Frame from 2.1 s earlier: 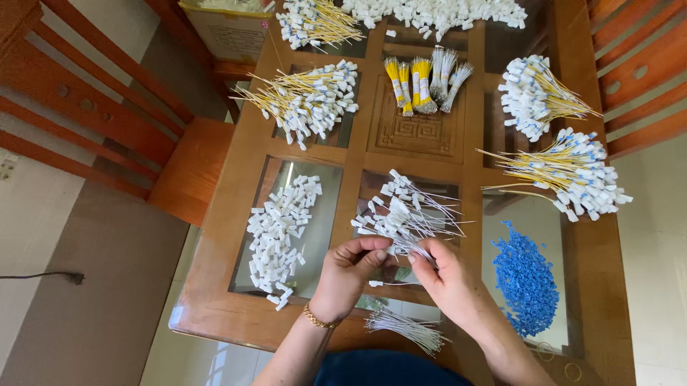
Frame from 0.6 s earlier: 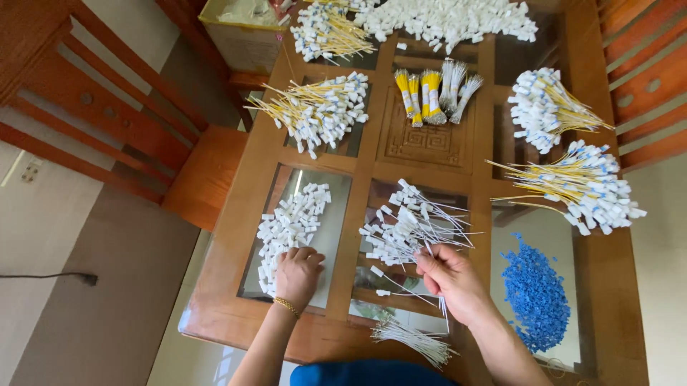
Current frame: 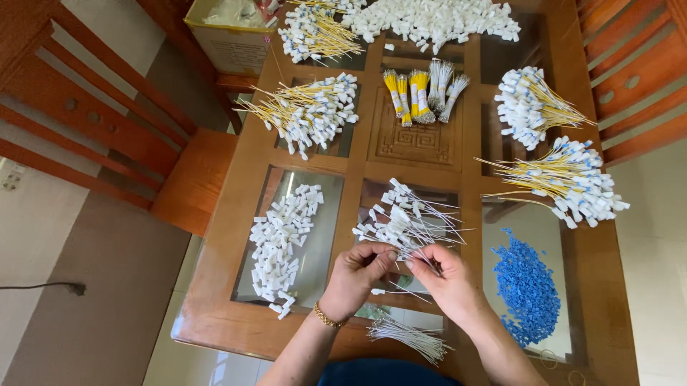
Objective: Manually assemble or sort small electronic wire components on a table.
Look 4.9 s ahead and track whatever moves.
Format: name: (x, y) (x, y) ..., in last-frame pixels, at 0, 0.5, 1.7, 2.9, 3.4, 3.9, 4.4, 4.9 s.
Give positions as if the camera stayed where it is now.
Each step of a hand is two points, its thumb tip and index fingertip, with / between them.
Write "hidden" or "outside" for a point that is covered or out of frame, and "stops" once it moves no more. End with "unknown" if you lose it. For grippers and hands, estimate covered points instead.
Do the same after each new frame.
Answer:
small bunch of white wires: (428, 263) (430, 257) (420, 261) (453, 259) (427, 281) (432, 294) (443, 296) (422, 285)
left hand: (391, 259)/(394, 256) (387, 258)/(391, 247) (381, 259)/(389, 251) (374, 250)/(376, 236) (384, 235)/(388, 209) (421, 313)/(423, 283) (278, 302)/(274, 291) (318, 287)/(323, 265)
right hand: (411, 267)/(412, 265) (412, 264)/(407, 257) (409, 270)/(406, 261) (451, 251)/(440, 229) (416, 273)/(407, 276) (422, 300)/(416, 306) (426, 293)/(420, 291) (406, 278)/(401, 277)

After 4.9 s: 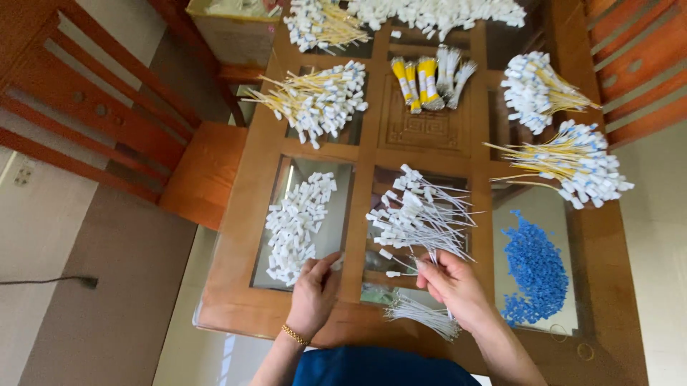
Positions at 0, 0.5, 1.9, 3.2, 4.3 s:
small bunch of white wires: (438, 272) (452, 243) (463, 214) (446, 237) (471, 240)
white plastic connector: hidden (424, 242) (417, 212) hidden (411, 217)
left hand: (335, 277)/(339, 256) (419, 252)/(424, 235) (423, 216)/(426, 217) (422, 244)/(409, 253) (410, 227)/(410, 223)
right hand: (422, 266)/(417, 265) (439, 251)/(433, 246) (447, 221)/(441, 219) (429, 240)/(420, 236) (447, 244)/(443, 239)

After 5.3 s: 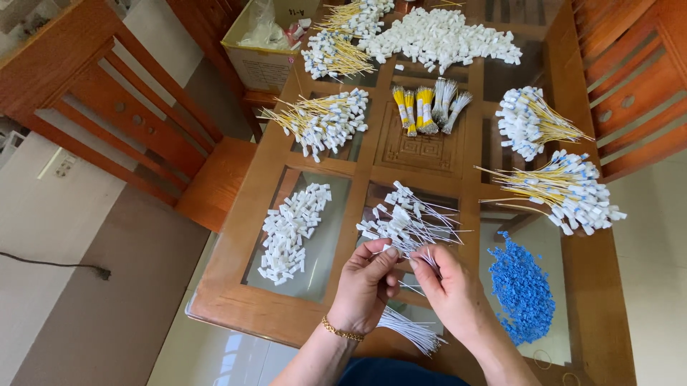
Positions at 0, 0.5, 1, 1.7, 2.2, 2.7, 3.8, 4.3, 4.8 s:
small bunch of white wires: (429, 261) (422, 263) (450, 250) (440, 250) (436, 256) (434, 252) (419, 257) (447, 248) (422, 268)
white plastic connector: hidden hidden hidden hidden (383, 248) (398, 247) (395, 255) hidden hidden
left hand: (388, 253)/(387, 244) (395, 256)/(391, 248) (385, 250)/(377, 249) (403, 244)/(403, 246) (384, 250)/(386, 233) (391, 252)/(400, 234) (390, 260)/(400, 247) (371, 261)/(380, 248) (302, 277)/(305, 270)
right hand: (416, 266)/(415, 260) (415, 271)/(415, 261) (442, 239)/(432, 236) (423, 257)/(419, 248) (419, 263)/(415, 259) (422, 265)/(420, 256) (410, 266)/(411, 262) (440, 251)/(433, 243) (409, 270)/(405, 261)

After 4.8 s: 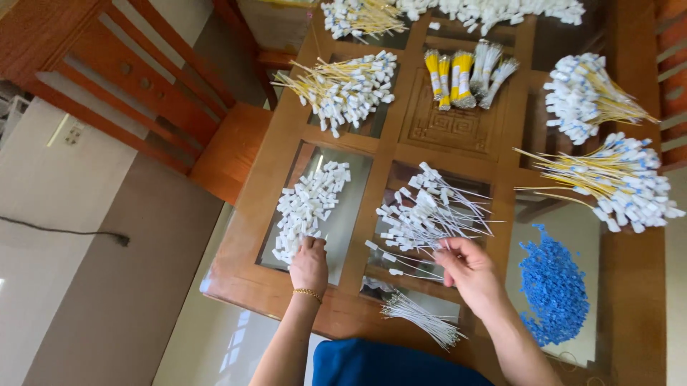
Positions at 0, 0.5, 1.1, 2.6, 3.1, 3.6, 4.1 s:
small bunch of white wires: (453, 255) (458, 270) (457, 251) (458, 251) (445, 250) (435, 242) (460, 231)
left hand: (322, 253)/(324, 245) (335, 253)/(335, 248) (428, 239)/(430, 240) (406, 233)/(409, 222) (409, 237)/(409, 230) (339, 252)/(325, 236) (373, 243)/(375, 230)
right hand: (439, 257)/(435, 246) (446, 251)/(436, 251) (449, 249)/(441, 246) (441, 254)/(440, 247) (435, 254)/(432, 250) (426, 244)/(424, 243) (446, 233)/(441, 223)

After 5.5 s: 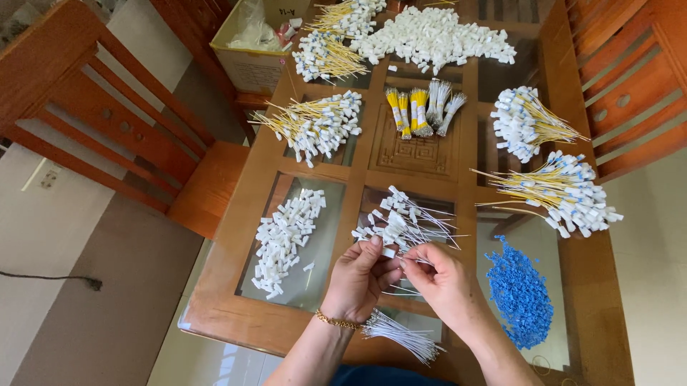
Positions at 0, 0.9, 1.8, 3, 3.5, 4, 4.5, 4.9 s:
small bunch of white wires: (420, 261) (394, 264) (411, 254) (415, 256) (408, 256) (399, 259) (406, 257) (413, 258)
white plastic connector: (388, 252) (377, 262) hidden hidden hidden hidden hidden hidden
left hand: (372, 241)/(379, 251) (367, 247)/(367, 257) (375, 238)/(381, 232) (368, 241)/(377, 237) (376, 246)/(380, 242) (371, 254)/(375, 255) (302, 275)/(299, 263) (324, 260)/(320, 250)
right hand: (407, 268)/(406, 260) (392, 265)/(389, 263) (401, 252)/(396, 250) (405, 260)/(405, 254) (401, 262)/(403, 256) (395, 264)/(395, 261) (399, 261)/(398, 257) (401, 261)/(399, 259)

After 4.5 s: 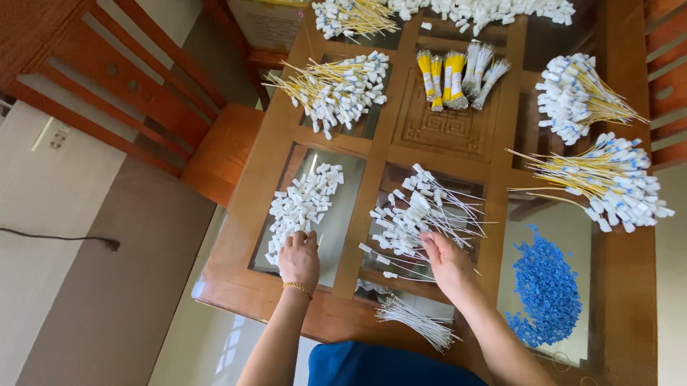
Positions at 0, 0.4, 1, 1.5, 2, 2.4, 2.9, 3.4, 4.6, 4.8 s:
small bunch of white wires: (429, 238) (441, 242) (450, 245) (438, 242) (432, 243) hidden hidden hidden hidden hidden
few thin white wires: hidden hidden hidden hidden hidden hidden (418, 319) (420, 287) (433, 267) (439, 265)
left hand: (316, 248)/(313, 235) (340, 235)/(337, 224) (402, 226)/(407, 217) (402, 232)/(403, 223) (407, 233)/(405, 229) (393, 242)/(386, 233) (381, 306)/(377, 296) (384, 312)/(383, 301) (299, 275)/(297, 266) (331, 258)/(335, 244)
right hand: (422, 242)/(420, 238) (428, 244)/(425, 242) (442, 251)/(439, 244) (435, 249)/(431, 239) (426, 245)/(426, 246) (416, 245)/(413, 242) (405, 323)/(415, 315) (419, 292)/(412, 285) (422, 274)/(418, 270) (424, 271)/(419, 265)

